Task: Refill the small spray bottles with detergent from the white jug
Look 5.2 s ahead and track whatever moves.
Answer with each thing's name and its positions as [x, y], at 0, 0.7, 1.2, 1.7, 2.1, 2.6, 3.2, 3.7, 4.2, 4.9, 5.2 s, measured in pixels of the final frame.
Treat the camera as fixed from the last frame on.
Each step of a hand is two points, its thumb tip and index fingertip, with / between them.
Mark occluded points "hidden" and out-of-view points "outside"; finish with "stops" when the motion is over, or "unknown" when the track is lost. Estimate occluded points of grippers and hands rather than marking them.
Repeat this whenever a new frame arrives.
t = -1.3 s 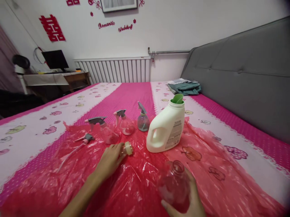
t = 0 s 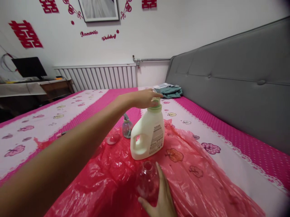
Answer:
translucent green jug cap: [155, 101] [154, 102] [154, 103] [155, 103] [154, 104] [155, 106] [154, 106] [151, 108] stops
white detergent jug: [148, 134] [148, 134] [148, 134] [148, 134] [148, 136] [147, 136] [140, 138] stops
clear pink spray bottle: [148, 181] [148, 180] [149, 180] [149, 181] [149, 181] [149, 181] [149, 181] [149, 181] [138, 189] [118, 189] [119, 189]
grey and pink trigger spray head: [62, 155] [62, 155] [62, 155] [62, 155] [62, 155] [62, 155] [62, 155] [60, 159] outside [64, 142] [111, 167]
left hand: [157, 103]/[163, 98] [157, 101]/[161, 91] [159, 99]/[156, 95] [153, 104]/[150, 98] [140, 130]/[141, 122] [141, 132]/[140, 124] [79, 147]/[86, 145] [64, 161]/[62, 162] outside [61, 159]/[65, 142] [103, 176]/[104, 162]
right hand: [146, 196]/[158, 166] [146, 195]/[158, 166] [147, 194]/[158, 166] [158, 196]/[175, 154] [142, 101]/[146, 86] [149, 98]/[151, 92] [144, 95]/[147, 92] [160, 190]/[166, 165] [135, 198]/[142, 170] [117, 202]/[121, 168] [118, 201]/[122, 169]

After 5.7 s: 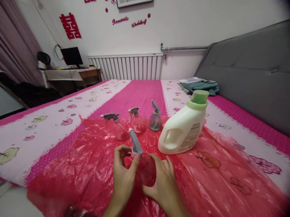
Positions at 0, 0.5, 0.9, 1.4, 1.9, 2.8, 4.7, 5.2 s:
clear pink spray bottle: [146, 171] [148, 171] [148, 172] [148, 172] [148, 172] [151, 168] [68, 139] [94, 124]
grey and pink trigger spray head: [135, 142] [141, 145] [144, 147] [143, 149] [144, 147] [136, 143] [58, 122] [90, 113]
left hand: [139, 152]/[128, 150] [144, 156]/[141, 149] [152, 157]/[143, 155] [151, 156]/[144, 155] [152, 154]/[148, 150] [148, 151]/[144, 138] [91, 129]/[78, 122] [104, 121]/[98, 115]
right hand: [147, 181]/[150, 155] [146, 181]/[152, 155] [147, 182]/[152, 157] [146, 181]/[151, 157] [148, 182]/[152, 158] [149, 177]/[157, 152] [162, 158]/[167, 145] [159, 130]/[165, 128]

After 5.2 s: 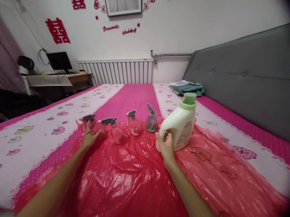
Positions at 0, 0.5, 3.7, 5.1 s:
translucent green jug cap: [189, 99] hidden [205, 97] [205, 97]
white detergent jug: [179, 127] hidden [187, 119] [187, 119]
left hand: [101, 127]/[94, 121] [95, 144]/[88, 138] [104, 157]/[102, 165] [134, 101]/[139, 117]

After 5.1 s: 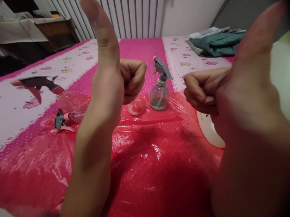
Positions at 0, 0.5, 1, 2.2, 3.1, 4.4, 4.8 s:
grey spray bottle with green trigger: [159, 92] [159, 92] [159, 92] [166, 107] [162, 108] [168, 116] [170, 119]

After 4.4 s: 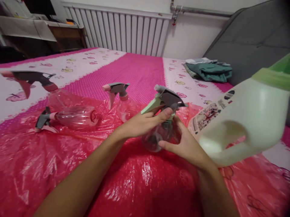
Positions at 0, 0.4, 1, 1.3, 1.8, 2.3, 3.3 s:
grey spray bottle with green trigger: [159, 128] [161, 132] [162, 131] [160, 128] [160, 128] [156, 138] [152, 137]
right hand: [156, 141]/[163, 111] [154, 143]/[157, 121] [151, 141]/[157, 122] [149, 134]/[155, 121] [152, 136]/[158, 121] [152, 148]/[149, 137] [150, 149]/[151, 127]

